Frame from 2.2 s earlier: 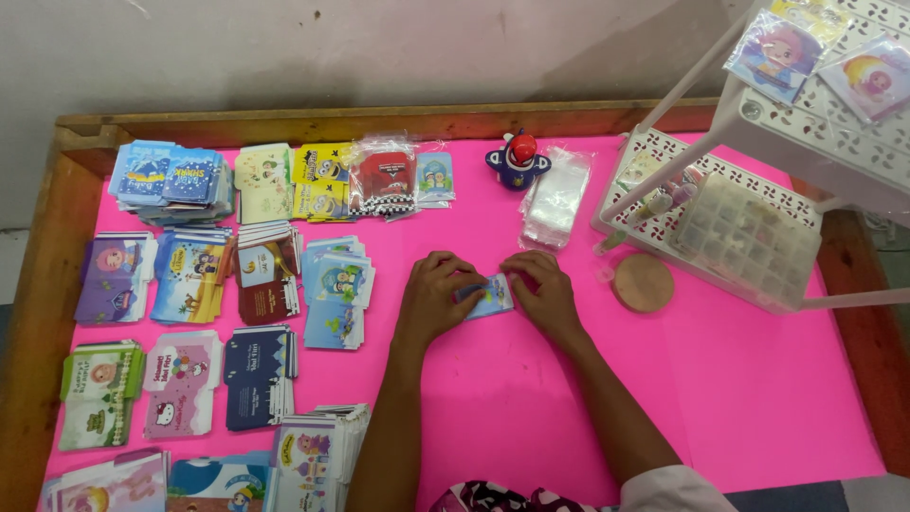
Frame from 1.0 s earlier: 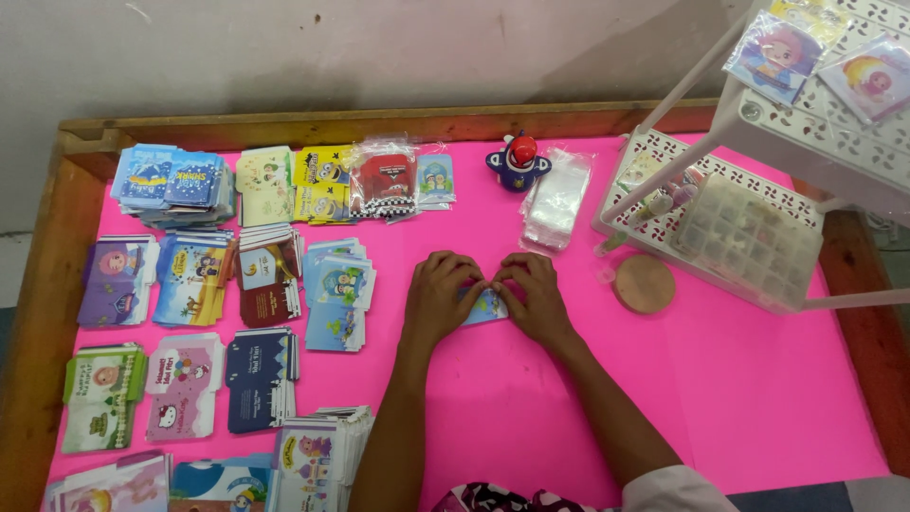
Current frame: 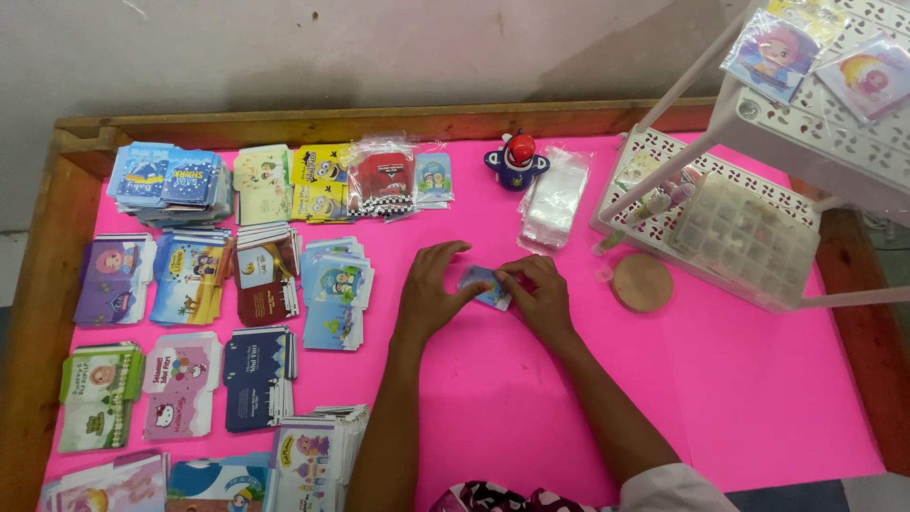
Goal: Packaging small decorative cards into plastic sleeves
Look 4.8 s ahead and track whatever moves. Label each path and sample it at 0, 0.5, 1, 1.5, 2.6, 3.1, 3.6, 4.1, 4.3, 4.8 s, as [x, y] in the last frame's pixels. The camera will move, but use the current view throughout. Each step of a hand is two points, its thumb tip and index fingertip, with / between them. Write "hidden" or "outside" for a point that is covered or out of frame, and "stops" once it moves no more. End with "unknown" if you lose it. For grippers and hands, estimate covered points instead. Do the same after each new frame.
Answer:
light blue cartoon card envelope: [485, 287] [483, 273] [481, 278] [483, 305] [480, 260] [483, 252] [489, 250] [488, 247] [487, 249] [507, 257]
left hand: [489, 284]/[469, 247] [475, 274]/[464, 253] [467, 269]/[451, 233] [491, 278]/[478, 242] [481, 270]/[432, 227] [487, 276]/[450, 227] [481, 269]/[481, 257] [478, 268]/[473, 257] [479, 266]/[473, 258] [499, 282]/[483, 259]
right hand: [498, 276]/[498, 270] [500, 274]/[504, 267] [501, 273]/[500, 264] [495, 287]/[495, 283] [507, 273]/[502, 273] [506, 269]/[504, 276] [512, 265]/[511, 272] [512, 264]/[513, 269] stops

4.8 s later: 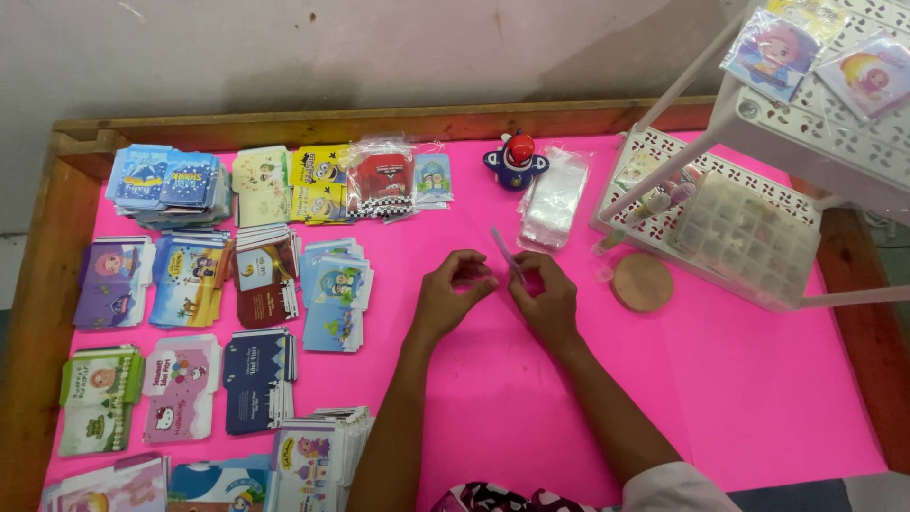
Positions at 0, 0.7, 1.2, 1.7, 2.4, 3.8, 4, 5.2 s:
light blue cartoon card envelope: [508, 257] [488, 275] [487, 295] [481, 290] [482, 281] [480, 303] [472, 297] [495, 301]
left hand: [499, 282]/[483, 259] [485, 271]/[482, 264] [492, 275]/[489, 278] [483, 268]/[478, 275] [473, 265]/[472, 263] [480, 268]/[480, 273] [467, 262]/[466, 268] [485, 274]/[483, 279]
right hand: [512, 273]/[519, 270] [507, 268]/[506, 265] [496, 282]/[499, 281] [495, 282]/[507, 288] [505, 271]/[507, 270] [494, 281]/[498, 282] stops

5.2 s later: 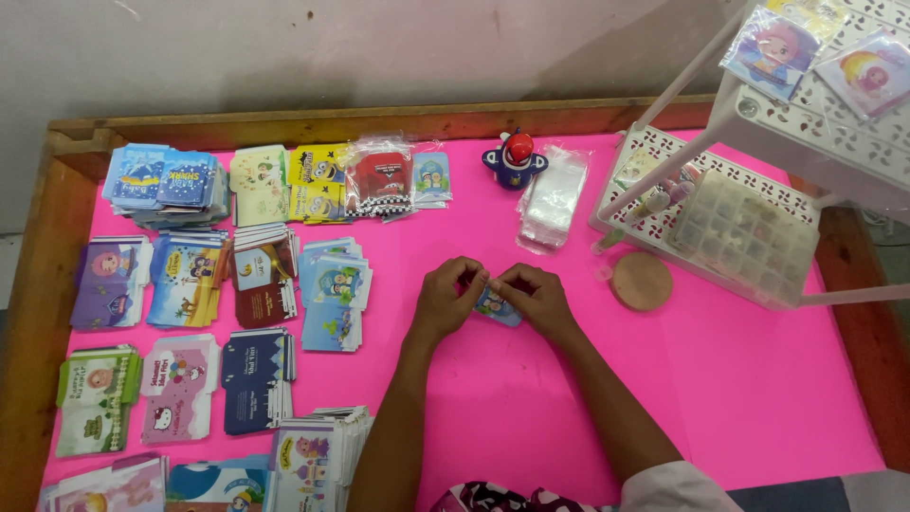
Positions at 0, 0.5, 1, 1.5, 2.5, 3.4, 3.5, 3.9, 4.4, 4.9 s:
light blue cartoon card envelope: [493, 300] [488, 289] [477, 284] [488, 312] [488, 315] [488, 315] [488, 315] [486, 318] [491, 317] [507, 293]
clear plastic sleeve: hidden hidden hidden [556, 198] [551, 203] [482, 245] [467, 245] [437, 236] [439, 237] [448, 240]
left hand: [484, 273]/[482, 279] [469, 258]/[470, 263] [471, 256]/[468, 266] [492, 283]/[487, 279] [478, 264]/[480, 258] [481, 265]/[479, 268] [474, 259]/[473, 260] [450, 247]/[447, 250] [452, 245]/[449, 247] [456, 248]/[454, 248]
right hand: [493, 287]/[493, 287] [497, 280]/[497, 286] [497, 279]/[502, 290] [549, 243]/[549, 223] [545, 244]/[547, 242] [491, 288]/[491, 282] [495, 282]/[498, 268] [470, 318]/[488, 271] [476, 310]/[485, 287] [497, 282]/[507, 273]

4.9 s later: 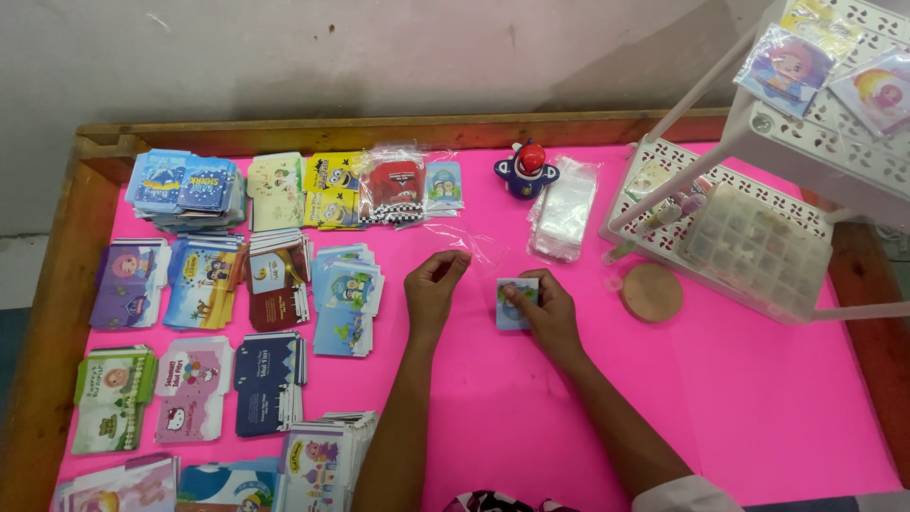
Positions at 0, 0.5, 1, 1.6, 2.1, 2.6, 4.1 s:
light blue cartoon card envelope: [518, 303] [536, 292] [514, 301] [513, 297] [517, 289] [510, 295] [490, 279]
clear plastic sleeve: [459, 249] [460, 262] [458, 264] [470, 271] [472, 268] [480, 272] [472, 266]
left hand: [467, 257]/[465, 256] [462, 262]/[469, 257] [471, 272]/[470, 241] [476, 264]/[453, 234] [487, 266]/[471, 239] [501, 271]/[483, 242] [489, 268]/[474, 246]
right hand: [507, 292]/[517, 282] [541, 281]/[537, 265] [511, 293]/[515, 279] [508, 292]/[520, 279] [517, 281]/[528, 281] [507, 287]/[519, 287] [508, 293]/[523, 272]

